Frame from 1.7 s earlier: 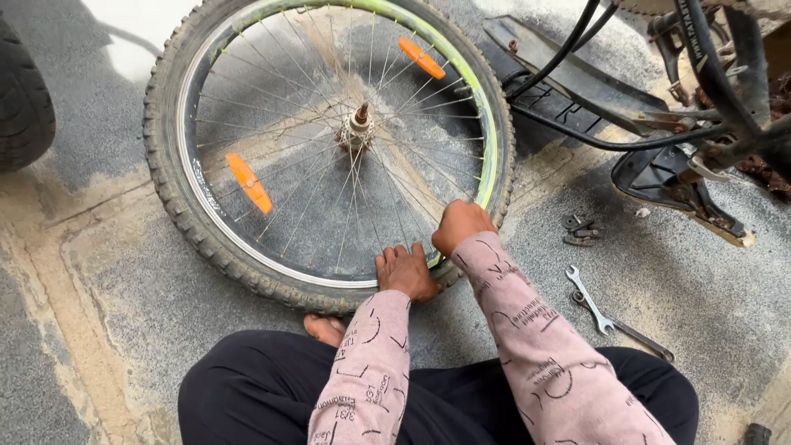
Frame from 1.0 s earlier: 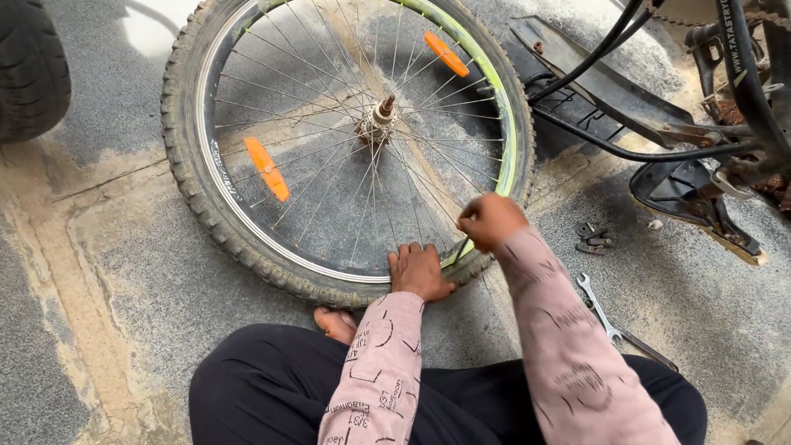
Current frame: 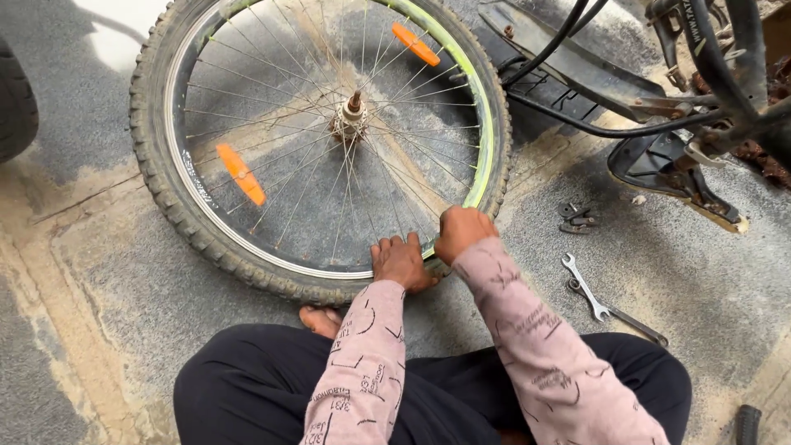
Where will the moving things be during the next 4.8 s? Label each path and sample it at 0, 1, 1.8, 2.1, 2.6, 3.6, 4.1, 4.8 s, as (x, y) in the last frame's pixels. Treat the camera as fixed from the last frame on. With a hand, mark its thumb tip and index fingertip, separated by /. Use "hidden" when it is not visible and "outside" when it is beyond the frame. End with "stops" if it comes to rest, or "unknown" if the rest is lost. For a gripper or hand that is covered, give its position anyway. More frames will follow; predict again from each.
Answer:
bicycle wheel with green rim and orange reflectors: (331, 124) (351, 137) (352, 137) (351, 140) (348, 136) (345, 132) (353, 140) (349, 141)
metal tire lever: hidden hidden hidden hidden (441, 222) (438, 231) (424, 246) (444, 240)
left hand: (436, 282)/(411, 244) (443, 250)/(421, 253) (434, 249)/(426, 255) (438, 250)/(430, 259) (451, 245)/(431, 258) (427, 244)/(420, 248) (417, 244)/(409, 250) (425, 230)/(405, 244)
right hand: (449, 239)/(447, 239) (433, 211)/(435, 202) (420, 198)/(423, 192) (410, 179)/(425, 187) (437, 206)/(441, 198) (441, 232)/(432, 207) (432, 254)/(427, 238) (456, 251)/(451, 232)

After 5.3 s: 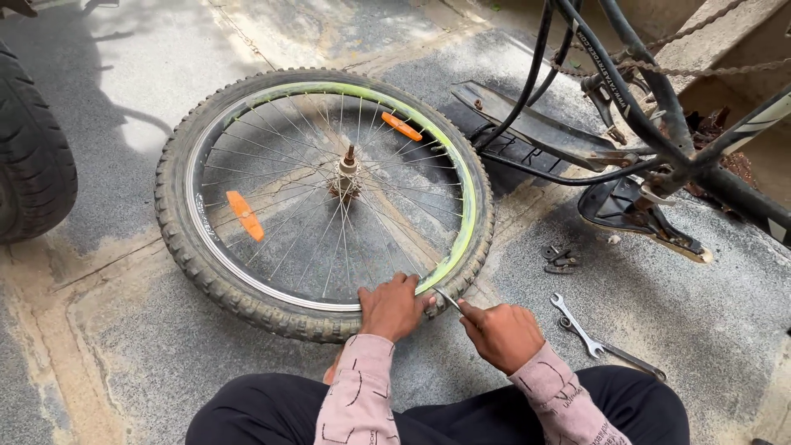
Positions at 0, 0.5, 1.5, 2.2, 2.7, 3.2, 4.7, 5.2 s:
metal tire lever: (455, 304) (439, 300) hidden (405, 215) (384, 214) (432, 245) (441, 299) (438, 289)
left hand: (432, 296)/(415, 281) (435, 308)/(415, 283) (433, 311)/(417, 288) (437, 312)/(420, 287) (410, 271)/(407, 279) (436, 290)/(416, 280) (429, 309)/(418, 281) (431, 304)/(419, 283)
right hand: (464, 320)/(460, 301) (458, 312)/(458, 307) (415, 282)/(421, 273) (387, 201)/(396, 214) (391, 202)/(398, 215) (431, 237)/(429, 211) (450, 313)/(453, 307) (454, 297)/(451, 292)

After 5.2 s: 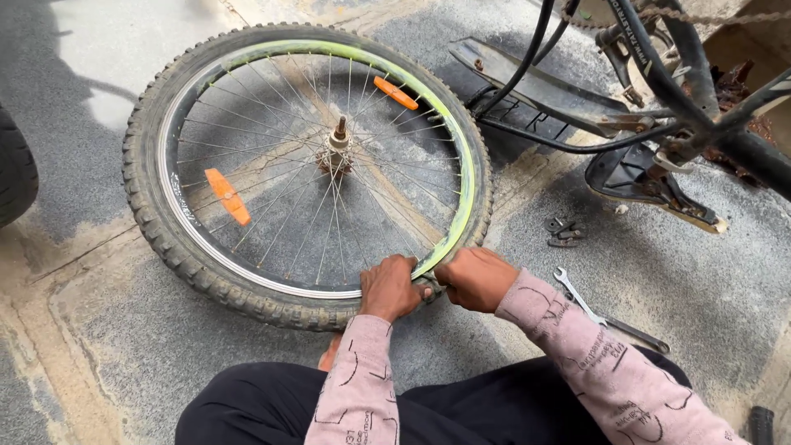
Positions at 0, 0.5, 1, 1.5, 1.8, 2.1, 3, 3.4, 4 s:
metal tire lever: (436, 279) (433, 283) (437, 283) (441, 283) (439, 277) (437, 270) (432, 250) (431, 239) (429, 224)
left hand: (430, 295)/(416, 273) (428, 298)/(413, 279) (428, 299)/(412, 270) (429, 297)/(414, 269) (427, 299)/(412, 275) (428, 300)/(415, 277) (429, 303)/(412, 273) (425, 262)/(409, 274) (411, 268)/(411, 275)
right hand: (453, 287)/(450, 283) (448, 299)/(446, 298) (445, 263)/(436, 261) (454, 294)/(452, 287) (440, 291)/(439, 289) (433, 275)/(425, 275) (387, 190)/(413, 214) (405, 155)/(406, 191) (420, 226)/(425, 228)

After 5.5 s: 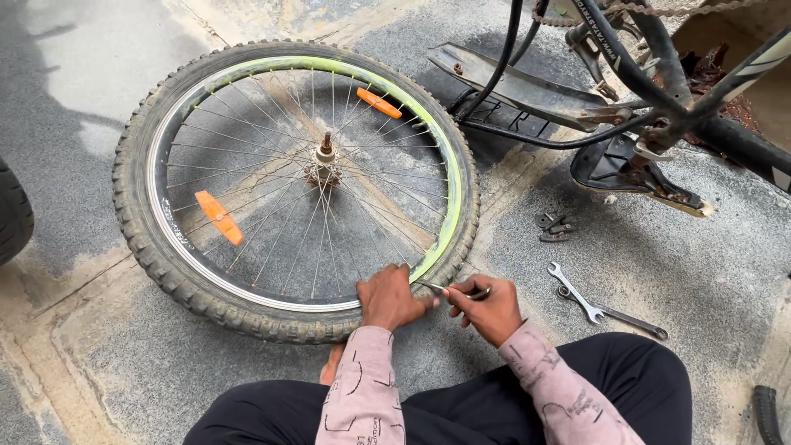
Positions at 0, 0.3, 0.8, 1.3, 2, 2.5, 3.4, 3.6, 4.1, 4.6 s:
metal tire lever: (452, 292) (448, 301) (441, 283) (447, 264) (409, 219) (445, 233) (396, 219) (413, 241) (412, 229) (411, 217)
right hand: (448, 292)/(449, 295) (446, 297)/(444, 298) (434, 278)/(437, 282) (438, 236)/(437, 267) (399, 203)/(415, 227) (437, 212)/(441, 244) (377, 206)/(401, 223) (388, 200)/(412, 226) (458, 216)/(457, 240) (406, 201)/(416, 226)

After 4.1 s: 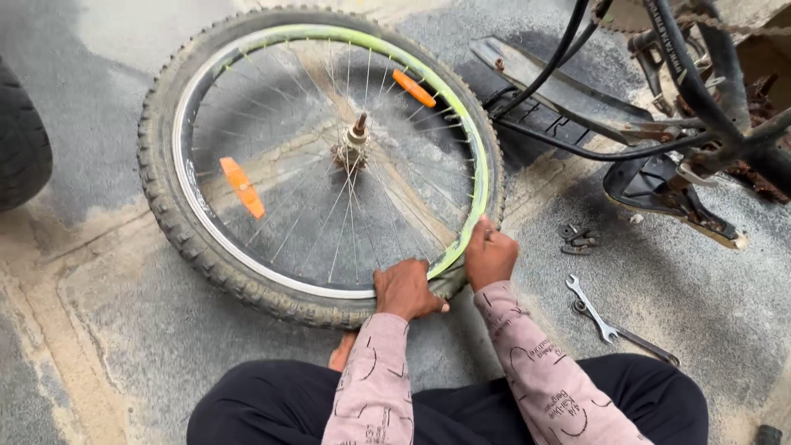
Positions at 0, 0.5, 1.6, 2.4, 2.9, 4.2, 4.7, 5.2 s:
bicycle wheel with green rim and orange reflectors: (334, 158) (332, 156) (334, 161) (338, 159) (335, 160) (435, 166) (382, 153) (375, 158)
metal tire lever: (435, 225) (437, 212) (418, 211) (408, 214) (451, 215) stops
silver open-ended wrench: (591, 309) (591, 309) (591, 309) (591, 309) (591, 309) (590, 283) (587, 292) (584, 302)
left hand: (445, 311)/(424, 281) (448, 310)/(426, 283) (448, 308)/(428, 287) (450, 306)/(428, 286) (454, 306)/(432, 276) (473, 305)/(465, 272) (476, 296)/(478, 288) unknown
right hand: (485, 218)/(479, 242) (434, 196)/(440, 222) (415, 209)/(430, 215) (403, 209)/(422, 220) (473, 229)/(484, 235) (578, 293)/(582, 290) (579, 283)/(593, 271) outside

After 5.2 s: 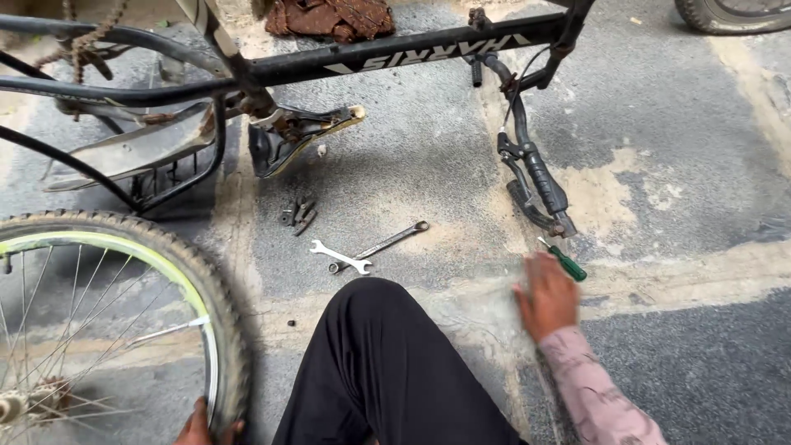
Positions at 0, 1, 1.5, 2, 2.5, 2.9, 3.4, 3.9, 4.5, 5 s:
bicycle wheel with green rim and orange reflectors: (53, 359) outside outside outside outside outside outside outside outside outside
green-handled screwdriver: (564, 260) (272, 314) (229, 373) (225, 376) (230, 376) (241, 362) (226, 379) (225, 382) (224, 385) (210, 371)
right hand: (509, 285)/(519, 260) (279, 322)/(263, 293) (230, 379)/(216, 367) (230, 381)/(223, 366) (233, 383)/(232, 370) (233, 372)/(243, 359) (221, 385)/(222, 367) (202, 379)/(201, 363) (231, 387)/(228, 378) (214, 382)/(218, 366)

